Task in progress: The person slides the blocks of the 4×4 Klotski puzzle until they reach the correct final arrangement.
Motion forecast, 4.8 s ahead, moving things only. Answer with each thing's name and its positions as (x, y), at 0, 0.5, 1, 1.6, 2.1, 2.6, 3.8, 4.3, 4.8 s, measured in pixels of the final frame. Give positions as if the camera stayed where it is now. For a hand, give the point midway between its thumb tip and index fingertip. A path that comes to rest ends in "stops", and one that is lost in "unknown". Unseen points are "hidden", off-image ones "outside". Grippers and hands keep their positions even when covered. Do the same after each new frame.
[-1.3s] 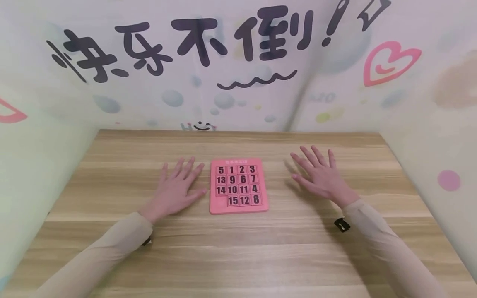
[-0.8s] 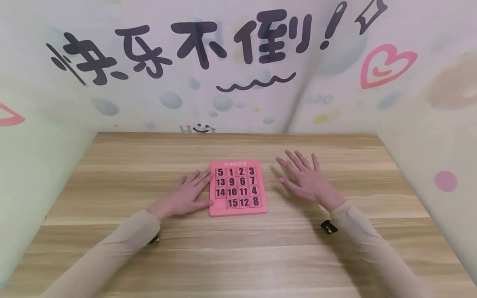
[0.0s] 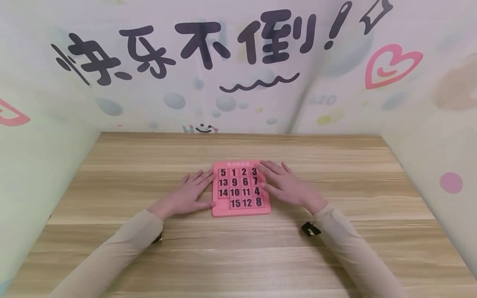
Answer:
pink number 14 tile: (224, 193) (224, 193) (224, 193) (224, 193) (224, 194) (223, 196) hidden (224, 204) (224, 204)
right hand: (258, 174) (244, 185) (232, 193) (229, 201) (228, 203) (229, 207) unknown

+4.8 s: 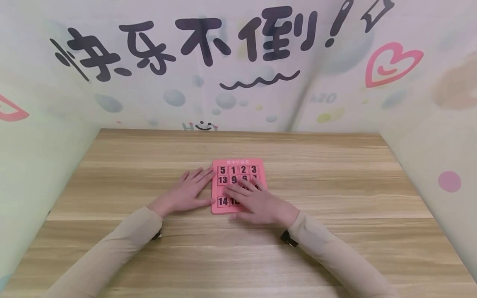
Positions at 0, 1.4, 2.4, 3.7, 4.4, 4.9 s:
pink number 13 tile: (223, 180) (223, 182) (223, 191) stops

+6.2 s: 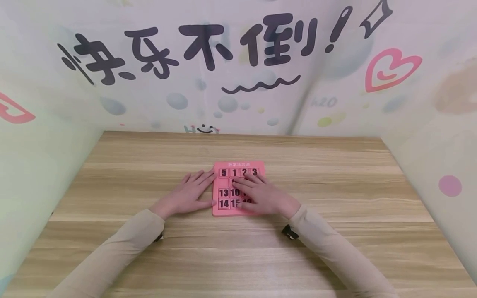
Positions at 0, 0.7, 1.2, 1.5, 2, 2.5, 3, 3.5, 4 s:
pink number 9 tile: (234, 183) (229, 183) (226, 183) stops

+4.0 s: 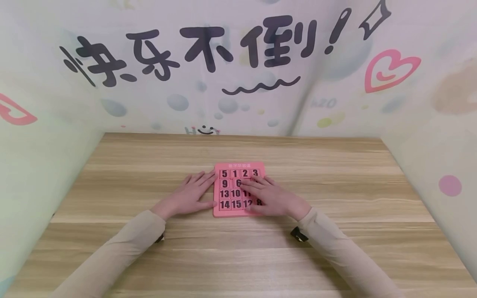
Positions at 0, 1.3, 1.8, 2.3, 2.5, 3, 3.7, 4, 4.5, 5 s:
pink number 7 tile: (256, 183) (256, 183) (256, 183) (256, 183) (255, 183) (251, 183) (247, 183) stops
right hand: (242, 197) (257, 186) (263, 189) (264, 193) unknown

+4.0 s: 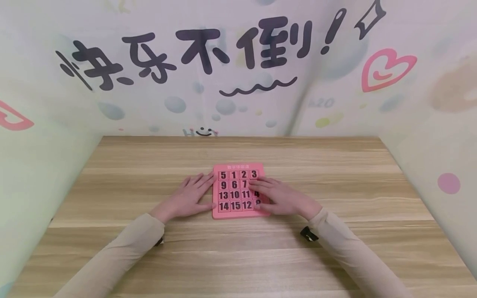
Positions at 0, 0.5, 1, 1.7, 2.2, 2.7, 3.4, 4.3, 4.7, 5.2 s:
pink number 4 tile: (256, 195) (256, 195) (257, 193) (256, 188) (255, 184) stops

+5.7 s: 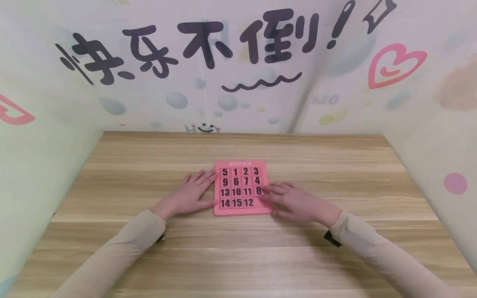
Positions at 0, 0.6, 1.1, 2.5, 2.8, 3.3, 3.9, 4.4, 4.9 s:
pink number 12 tile: (249, 202) (249, 202) (249, 202) (259, 202) (260, 202) hidden hidden hidden hidden
right hand: (265, 205) (262, 206) (254, 214) (264, 215) (264, 215) (259, 214) (246, 214) (244, 215) (249, 215)

